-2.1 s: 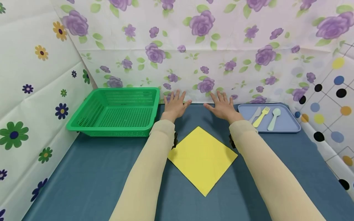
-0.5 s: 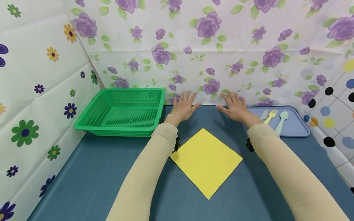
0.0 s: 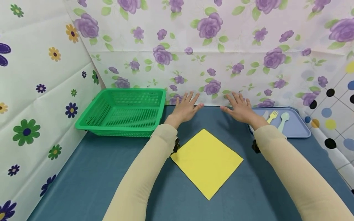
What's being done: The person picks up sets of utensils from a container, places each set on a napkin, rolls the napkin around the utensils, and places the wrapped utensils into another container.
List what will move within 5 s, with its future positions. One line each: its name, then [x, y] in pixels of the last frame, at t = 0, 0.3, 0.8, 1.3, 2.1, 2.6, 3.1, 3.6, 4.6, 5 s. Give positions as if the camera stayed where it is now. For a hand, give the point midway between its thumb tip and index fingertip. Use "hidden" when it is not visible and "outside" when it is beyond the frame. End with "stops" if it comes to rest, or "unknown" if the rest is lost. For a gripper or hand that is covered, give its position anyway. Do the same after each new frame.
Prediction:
right hand: [221, 100] [223, 100] [225, 100] [227, 100] [231, 102] [236, 101] [243, 101] [247, 102] [250, 107] [250, 109]

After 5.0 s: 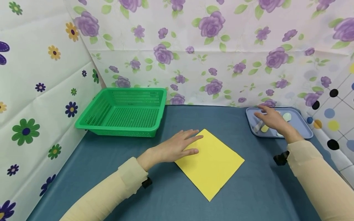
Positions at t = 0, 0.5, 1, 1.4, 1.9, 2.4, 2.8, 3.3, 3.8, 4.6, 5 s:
right hand: [252, 109] [251, 113] [250, 115] [249, 118] [250, 121] [251, 124] [252, 125] [254, 123] [257, 120] [257, 124] [255, 127]

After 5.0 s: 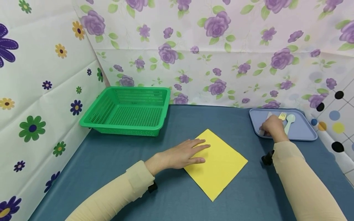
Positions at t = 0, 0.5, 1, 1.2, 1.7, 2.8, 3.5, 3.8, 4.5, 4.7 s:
pale gray plastic knife: [266, 122] [266, 122] [268, 121] [270, 120] [271, 118] [269, 117] [268, 116] [268, 115] [252, 117] [247, 119]
left hand: [205, 152] [204, 153] [201, 154] [199, 155] [196, 159] [192, 161] [192, 161] unknown
right hand: [259, 128] [259, 127] [263, 123] [264, 123] [265, 121] [264, 120] [264, 119] [262, 117] [246, 119] [241, 121]

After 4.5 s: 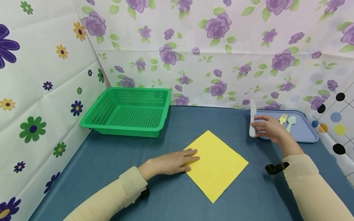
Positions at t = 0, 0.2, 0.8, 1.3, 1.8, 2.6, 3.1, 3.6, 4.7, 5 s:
pale gray plastic knife: [253, 118] [247, 120] [232, 127] [226, 128] [223, 130] [216, 132] [213, 133] [209, 134] [204, 140] [203, 142]
right hand: [247, 120] [241, 122] [228, 129] [222, 131] [219, 132] [213, 134] [210, 135] [206, 137] [201, 142] [200, 143]

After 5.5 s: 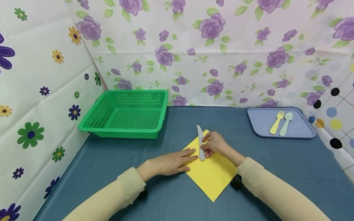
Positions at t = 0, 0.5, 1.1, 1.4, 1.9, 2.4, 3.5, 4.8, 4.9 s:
right hand: [198, 144] [199, 143] [198, 143] [198, 143] [201, 138] [207, 127] [232, 111] [259, 110] [261, 110]

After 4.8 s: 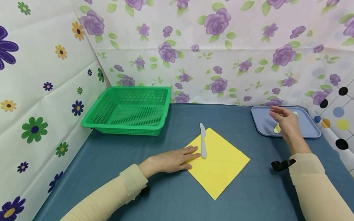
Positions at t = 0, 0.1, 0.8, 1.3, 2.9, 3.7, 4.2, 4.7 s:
mint green plastic spoon: [295, 115] [295, 115] [295, 115] [295, 115] [295, 115] [292, 123] stops
right hand: [264, 109] [265, 109] [271, 111] [273, 112] [286, 120] [288, 123] stops

